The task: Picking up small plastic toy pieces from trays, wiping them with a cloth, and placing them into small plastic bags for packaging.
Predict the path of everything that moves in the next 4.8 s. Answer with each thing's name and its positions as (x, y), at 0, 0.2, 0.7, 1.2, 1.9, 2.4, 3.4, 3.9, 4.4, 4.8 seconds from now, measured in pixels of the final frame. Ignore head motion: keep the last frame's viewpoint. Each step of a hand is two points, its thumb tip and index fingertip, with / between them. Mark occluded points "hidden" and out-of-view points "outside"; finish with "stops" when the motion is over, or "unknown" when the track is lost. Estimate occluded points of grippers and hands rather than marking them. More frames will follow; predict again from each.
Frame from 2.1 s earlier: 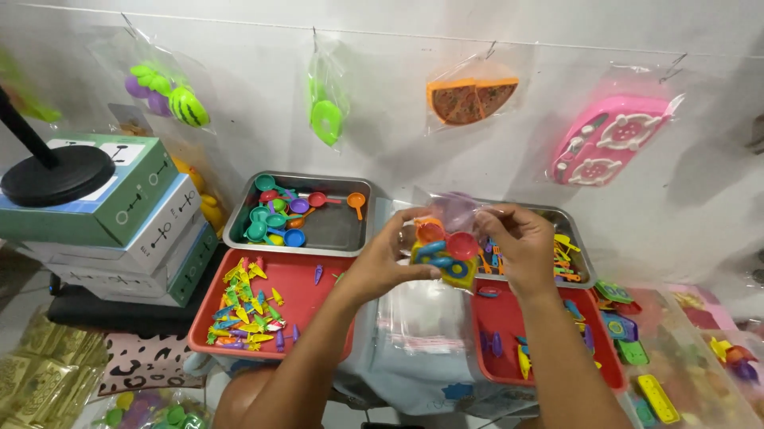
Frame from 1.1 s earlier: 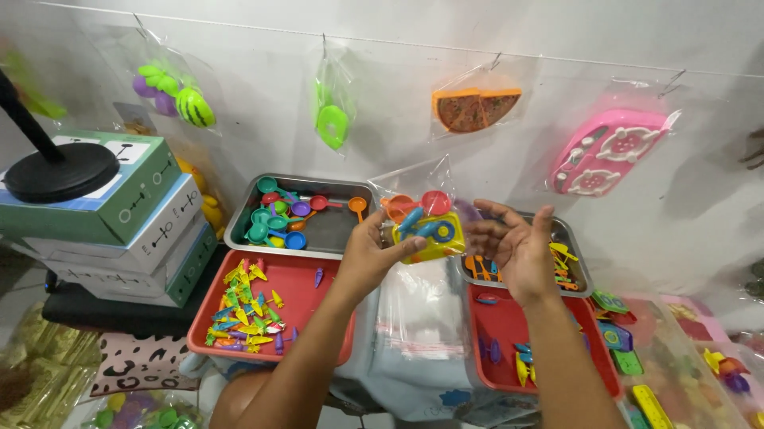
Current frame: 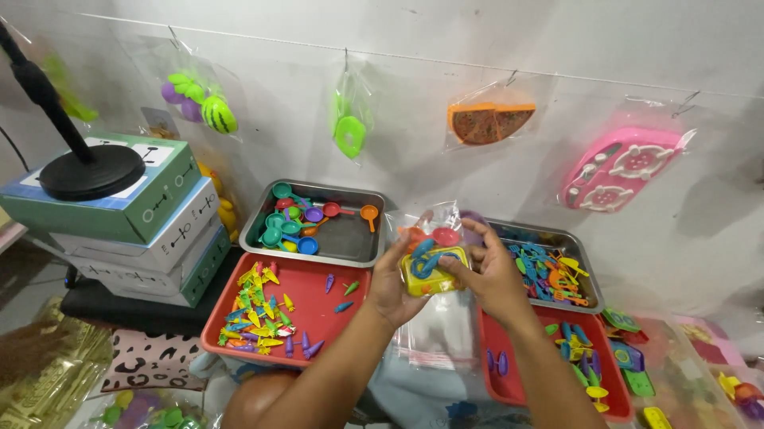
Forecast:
clear bag with yellow toy stove set: (431, 254) (434, 261) (436, 264) (440, 262) (441, 261) (442, 268) outside (213, 420) outside outside
left hand: (402, 229)/(427, 216) (413, 237)/(434, 224) (416, 236)/(450, 231) (422, 236)/(457, 229) (419, 242)/(442, 246) (446, 274)/(432, 247) outside (205, 416)/(201, 423) outside (211, 416)/(193, 403)
right hand: (441, 263)/(464, 222) (420, 265)/(456, 213) (414, 273)/(419, 225) (422, 271)/(425, 224) (460, 254)/(487, 210) (454, 248)/(456, 259) unknown

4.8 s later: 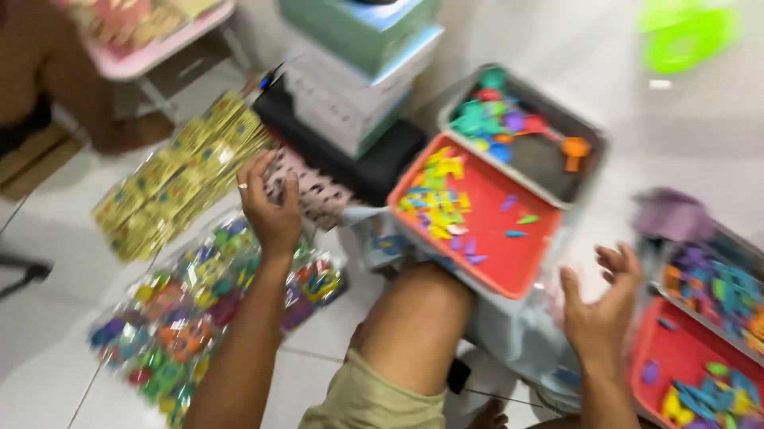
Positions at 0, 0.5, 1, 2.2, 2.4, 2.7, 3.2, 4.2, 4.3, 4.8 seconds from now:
purple and grey cloth: (671, 217) (671, 217) (666, 288) (493, 106) (476, 88) (598, 117) outside hidden hidden hidden
left hand: (292, 179)/(275, 156) (519, 236)/(533, 201) (551, 311)/(553, 280) unknown
right hand: (565, 274)/(621, 245) (561, 265)/(584, 243) (522, 262)/(535, 254) (610, 311)/(633, 295) (638, 319)/(649, 311) outside outside outside outside (746, 213)/outside

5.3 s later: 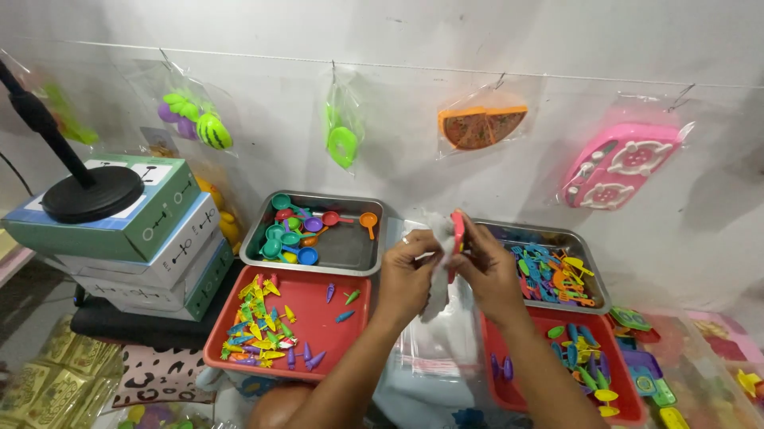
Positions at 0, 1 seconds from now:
red toy stove: (457, 238) (481, 244)
right hand: (447, 259)/(455, 217) (484, 237)/(478, 239)

